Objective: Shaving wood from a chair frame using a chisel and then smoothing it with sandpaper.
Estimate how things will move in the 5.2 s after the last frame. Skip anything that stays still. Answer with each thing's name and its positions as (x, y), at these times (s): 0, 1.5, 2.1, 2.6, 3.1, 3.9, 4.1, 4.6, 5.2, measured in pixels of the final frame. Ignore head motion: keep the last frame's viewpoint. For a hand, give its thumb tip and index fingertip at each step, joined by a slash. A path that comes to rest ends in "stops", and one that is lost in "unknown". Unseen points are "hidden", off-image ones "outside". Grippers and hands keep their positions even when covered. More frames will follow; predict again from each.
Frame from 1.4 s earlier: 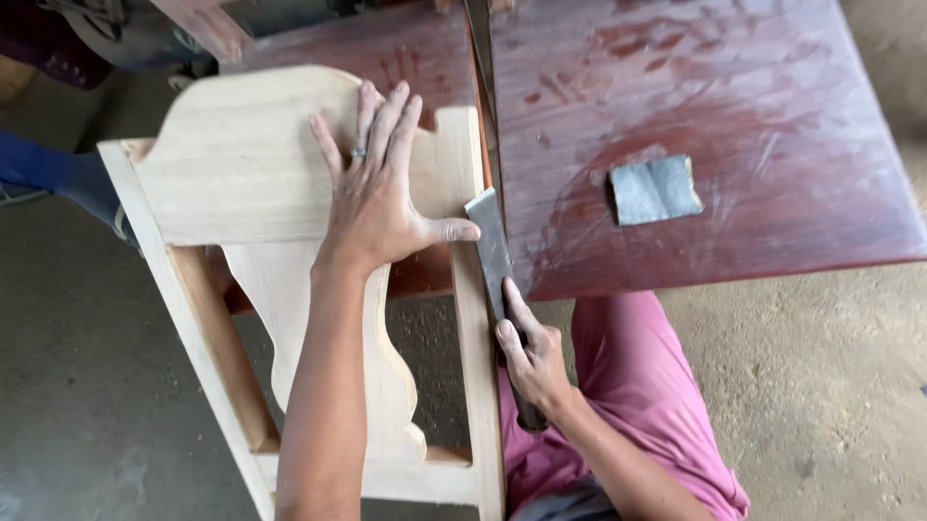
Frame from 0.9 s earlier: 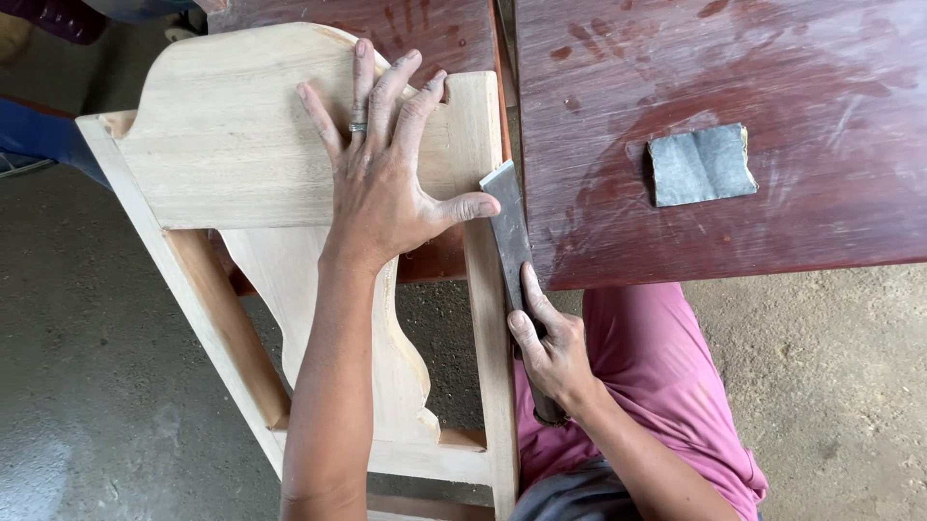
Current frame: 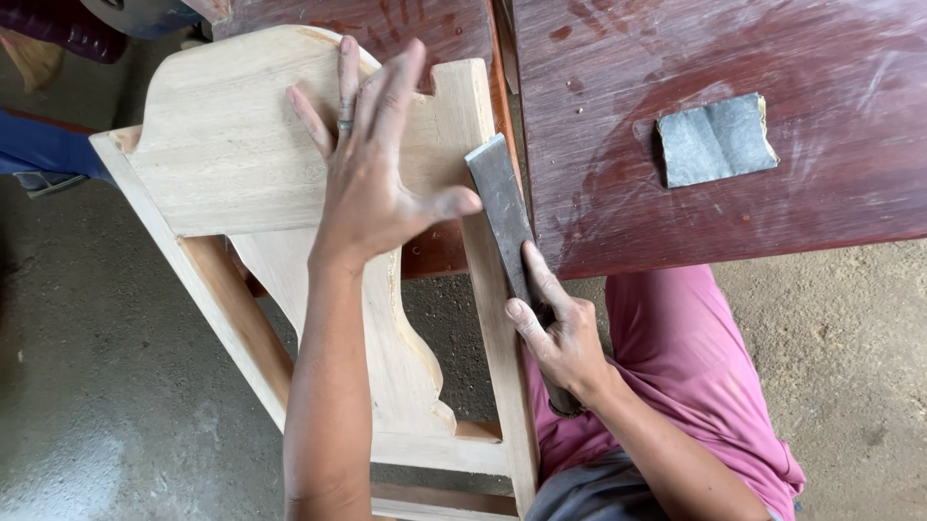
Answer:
unfinished wooden chair frame: (304, 256) (319, 266) (327, 259) (331, 264) (340, 267) (339, 271) (343, 269) (357, 276) (279, 272)
wide chisel with dark handle: (521, 265) (527, 272) (519, 271) (519, 264) (517, 258) (516, 249) (516, 245) (535, 212) (574, 283)
left hand: (474, 215)/(417, 56) (494, 210)/(427, 68) (492, 188)/(430, 73) (495, 170)/(434, 80) (495, 160)/(439, 87) (490, 143)/(439, 96) (495, 139)/(446, 97) (508, 134)/(453, 105) (484, 198)/(417, 27)
right hand: (511, 306)/(533, 244) (538, 320)/(532, 323) (527, 321)/(525, 322) (525, 315)/(525, 320) (525, 311)/(520, 320) (524, 300)/(519, 309) (524, 297)/(521, 308) (541, 264)/(532, 283) (567, 347)/(584, 305)

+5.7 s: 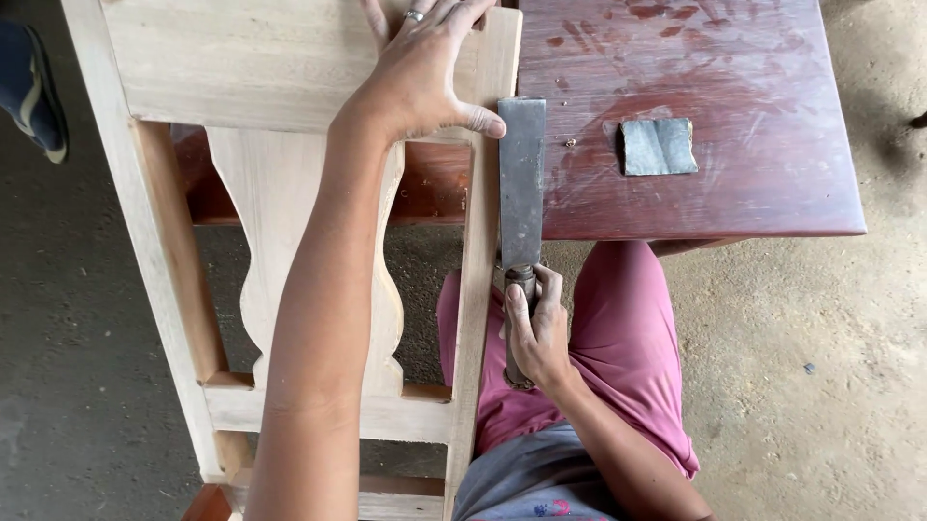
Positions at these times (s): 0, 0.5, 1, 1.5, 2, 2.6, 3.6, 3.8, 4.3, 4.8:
unfinished wooden chair frame: (297, 188) (291, 191) (298, 191) (298, 193) (297, 193) (311, 182) (340, 183) stops
wide chisel with dark handle: (520, 239) (525, 222) (526, 202) (518, 215) (516, 203) (545, 211) (475, 238) stops
left hand: (502, 140)/outside (512, 119)/(486, 11) (517, 95)/(482, 9) (513, 98)/(479, 22) (519, 82)/(476, 29) (498, 53)/outside (488, 191)/(460, 28) (484, 185)/(460, 33) (474, 185)/(450, 29) (483, 183)/(453, 33)
right hand: (512, 290)/(527, 268) (514, 275)/(530, 257) (512, 256)/(529, 239) (509, 268)/(521, 251) (504, 255)/(519, 239) (534, 256)/(524, 246) (488, 282)/(482, 267) (490, 280)/(483, 267) (480, 289)/(490, 270) (488, 292)/(493, 274)

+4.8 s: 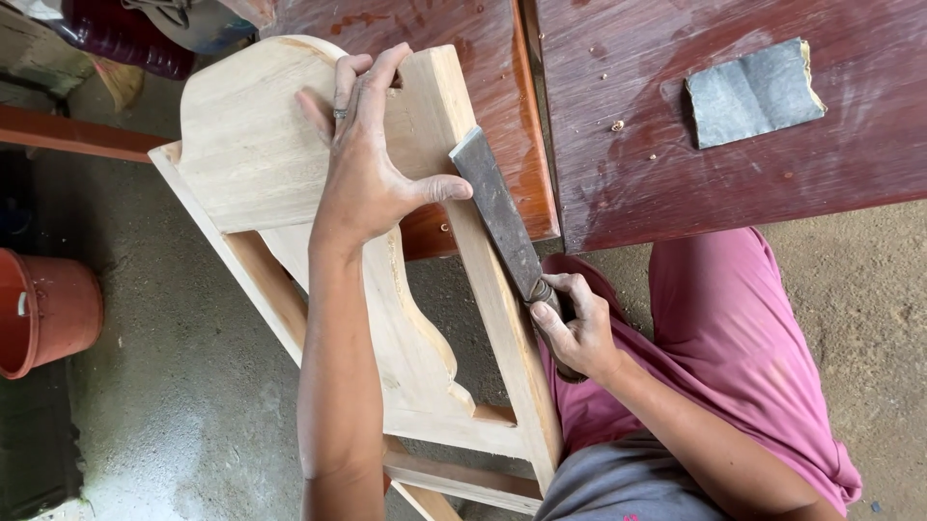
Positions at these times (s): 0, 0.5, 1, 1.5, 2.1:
wide chisel with dark handle: (517, 253) (513, 246) (509, 232) (508, 223) (504, 184)
right hand: (534, 307)/(542, 283) (532, 298)/(539, 274) (528, 284)/(535, 259) (526, 278)/(532, 256) (525, 239)/(528, 224)

